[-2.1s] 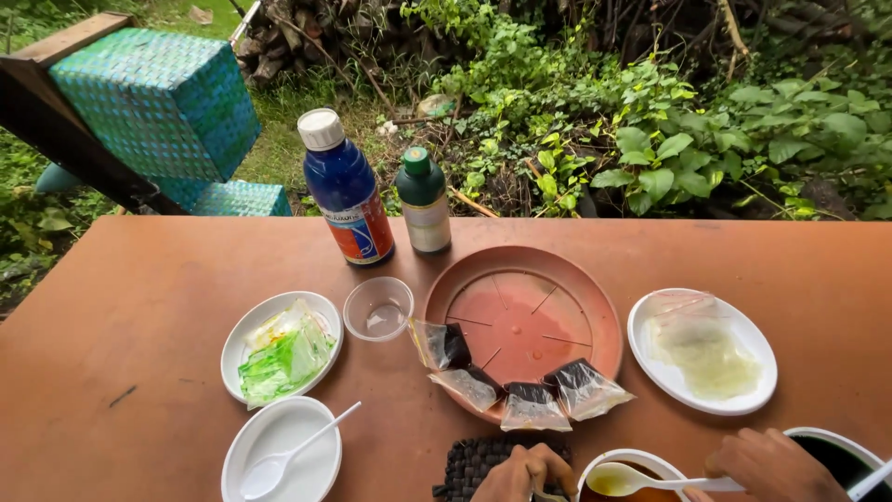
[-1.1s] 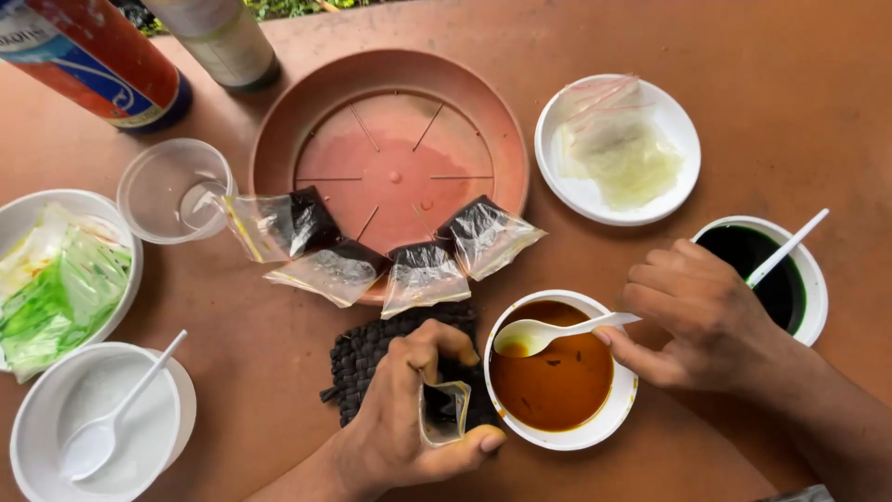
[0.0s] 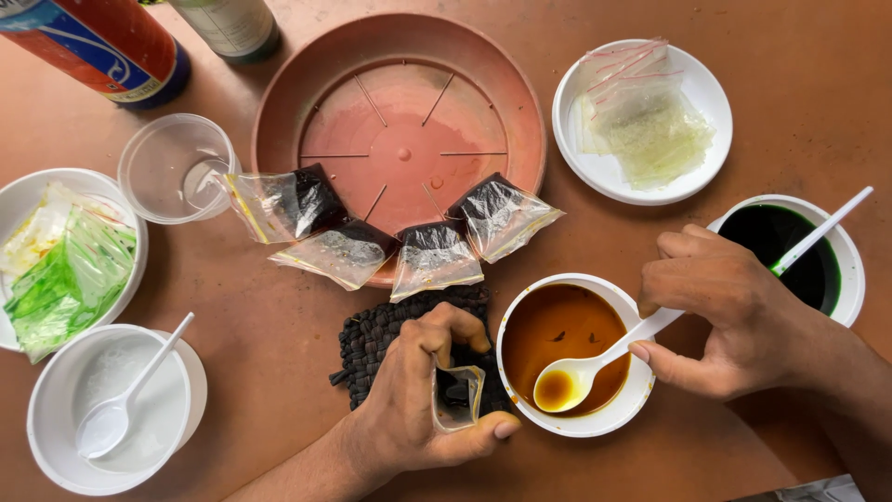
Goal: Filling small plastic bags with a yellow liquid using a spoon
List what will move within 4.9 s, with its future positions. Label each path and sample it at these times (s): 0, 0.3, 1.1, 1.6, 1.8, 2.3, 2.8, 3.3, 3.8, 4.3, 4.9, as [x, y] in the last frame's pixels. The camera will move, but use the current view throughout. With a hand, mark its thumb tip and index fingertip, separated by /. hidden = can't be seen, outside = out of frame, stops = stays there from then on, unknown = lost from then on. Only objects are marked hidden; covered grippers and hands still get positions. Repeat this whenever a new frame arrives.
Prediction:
white plastic spoon, yellow-stained: [613, 353] [626, 339] [603, 341] [516, 431] [530, 431] [626, 307] [604, 297] [582, 333] [602, 354] [610, 345] [645, 329]
small open clear zip bag: [457, 396] [461, 397] [462, 400] [470, 410] [469, 411] [463, 399] stops
left hand: [511, 429]/[444, 369] [518, 432]/[448, 369] [521, 442]/[456, 357] [526, 442]/[459, 352] [526, 442]/[460, 355] [520, 445]/[454, 363] [518, 441]/[450, 366] [516, 441]/[447, 365] [520, 441]/[448, 363] [519, 444]/[450, 363] [520, 445]/[466, 348]
right hand: [629, 339]/[663, 326] [652, 328]/[683, 308] [640, 340]/[682, 288] [524, 437]/[653, 425] [552, 432]/[653, 420] [651, 302]/[694, 284] [629, 278]/[681, 278] [605, 315]/[646, 306] [615, 331]/[654, 317] [626, 318]/[668, 307] [679, 309]/[706, 262]

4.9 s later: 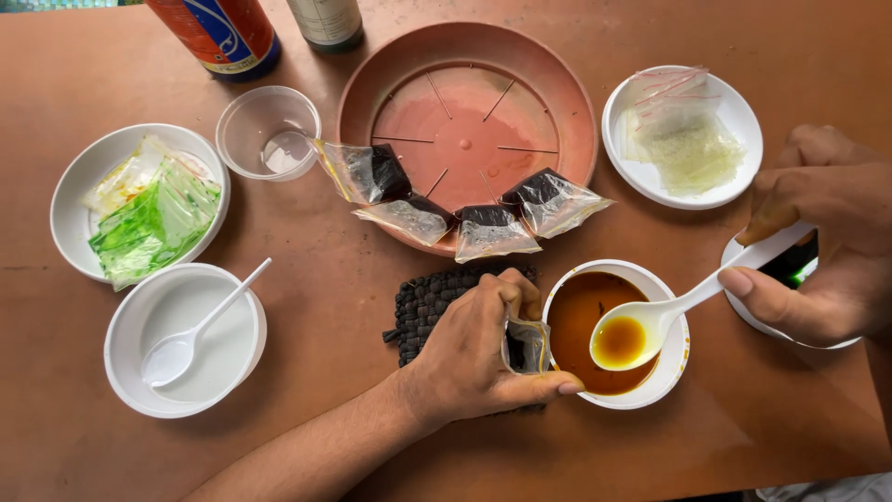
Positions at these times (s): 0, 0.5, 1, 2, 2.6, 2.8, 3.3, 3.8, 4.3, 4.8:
white plastic spoon, yellow-stained: [690, 298] [642, 277] [585, 324] [662, 299] [677, 285] [666, 282] [634, 312] [648, 334] [666, 321] [696, 302]
right hand: [724, 278]/[749, 240] [673, 249]/[723, 212] [597, 306]/[703, 286] [680, 281]/[742, 293] [691, 266]/[754, 289] [676, 269]/[737, 282] [645, 306]/[705, 297] [654, 321]/[708, 312] [671, 307]/[728, 297] [724, 289]/[757, 250]

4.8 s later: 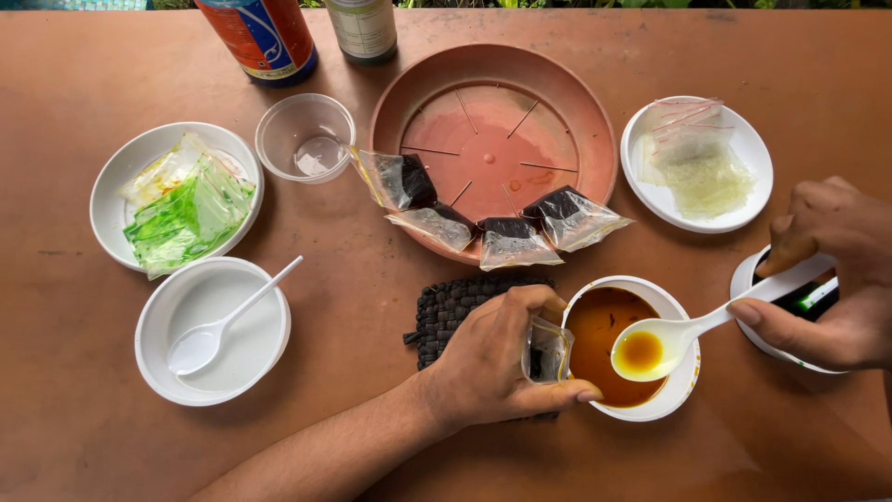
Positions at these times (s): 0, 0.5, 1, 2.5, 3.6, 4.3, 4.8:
white plastic spoon, yellow-stained: [708, 321] [664, 293] [631, 300] [670, 299] [664, 349] [681, 329] [690, 306]
left hand: [590, 399]/[552, 305] [592, 398]/[550, 292] [593, 395]/[549, 284] [590, 385]/[542, 277] [585, 389]/[539, 283] [590, 391]/[544, 282] [591, 392]/[552, 287]
right hand: [736, 309]/[769, 274] [680, 282]/[739, 243] [628, 291]/[717, 246] [672, 293]/[748, 302] [665, 336]/[729, 324] [688, 317]/[745, 303] [706, 291]/[760, 266]

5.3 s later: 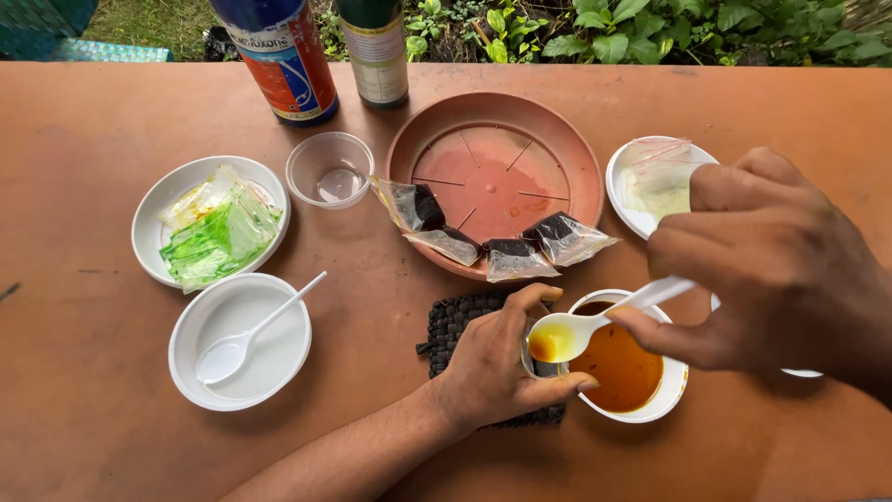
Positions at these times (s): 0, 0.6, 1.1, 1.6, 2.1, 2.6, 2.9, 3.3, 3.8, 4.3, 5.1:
white plastic spoon, yellow-stained: [610, 315] [683, 297] [666, 325] [649, 314] [646, 316] [638, 336] [648, 354] [665, 357] [665, 350] [687, 314] [615, 294]
small open clear zip bag: [545, 364] [538, 350] [537, 341] [535, 339] [535, 342] [534, 342] [535, 342] [534, 341] [534, 342] [538, 346] [545, 356]
left hand: [590, 386]/[552, 291] [590, 382]/[550, 291] [587, 372]/[542, 285] [582, 370]/[537, 285] [584, 375]/[538, 288] [583, 377]/[537, 288] [584, 377]/[537, 288] [584, 378]/[538, 288] [585, 378]/[539, 287] [589, 378]/[549, 287] [594, 380]/[553, 287]
right hand: [609, 302]/[696, 280] [691, 290]/[753, 265] [668, 318]/[722, 305] [651, 310]/[706, 304] [646, 309]/[708, 305] [639, 333]/[701, 320] [648, 345]/[707, 331] [657, 352]/[720, 333] [665, 343]/[721, 322] [695, 303]/[747, 288] [616, 285]/[696, 252]

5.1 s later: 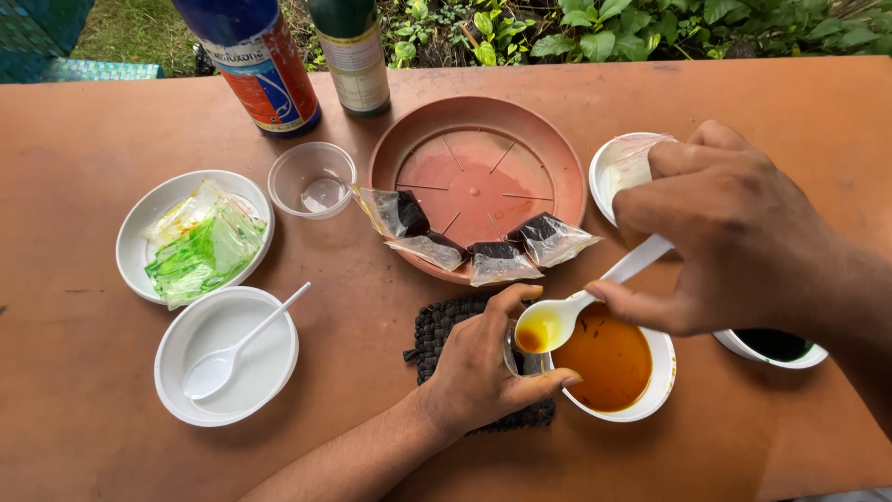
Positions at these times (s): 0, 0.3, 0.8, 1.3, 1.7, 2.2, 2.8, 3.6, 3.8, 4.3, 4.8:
white plastic spoon, yellow-stained: [591, 294] [579, 326] [666, 288] [635, 313] [630, 310] [625, 344] [643, 351] [665, 308] [656, 300] [604, 302] [589, 326]
right hand: [592, 285]/[668, 249] [558, 303]/[645, 306] [672, 278]/[726, 266] [635, 310]/[688, 297] [628, 305]/[686, 297] [625, 336]/[680, 322] [637, 346]/[694, 320] [672, 301]/[722, 280] [662, 289]/[714, 267] [605, 290]/[685, 260] [585, 312]/[687, 306]

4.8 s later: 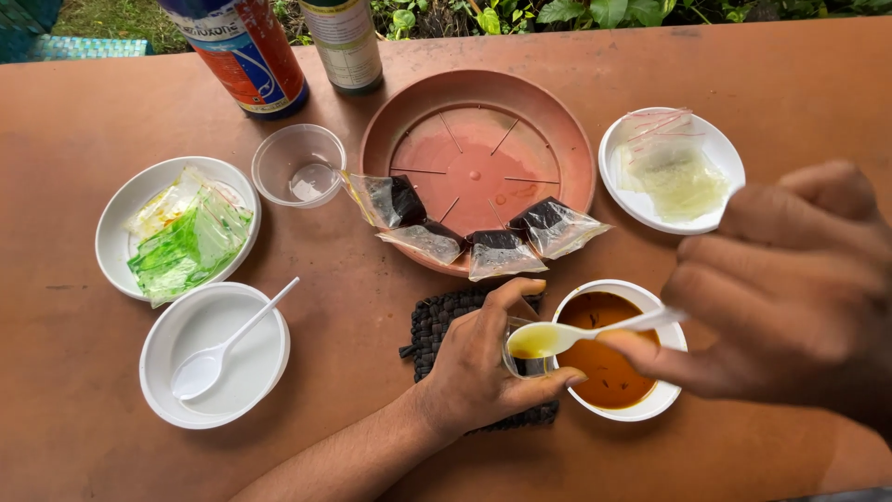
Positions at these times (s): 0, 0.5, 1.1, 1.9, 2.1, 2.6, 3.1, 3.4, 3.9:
white plastic spoon, yellow-stained: [596, 333] [672, 291] [622, 316] [627, 341] [637, 349] [644, 306] [627, 324] [638, 344] [643, 349]
small open clear zip bag: [525, 358] [519, 342] stops
right hand: [593, 318]/[708, 312] [677, 285]/[739, 281] [624, 307]/[689, 297] [626, 332]/[688, 315] [637, 339]/[697, 317] [643, 304]/[710, 288] [628, 320]/[687, 303] [632, 341]/[699, 318] [639, 347]/[702, 319]

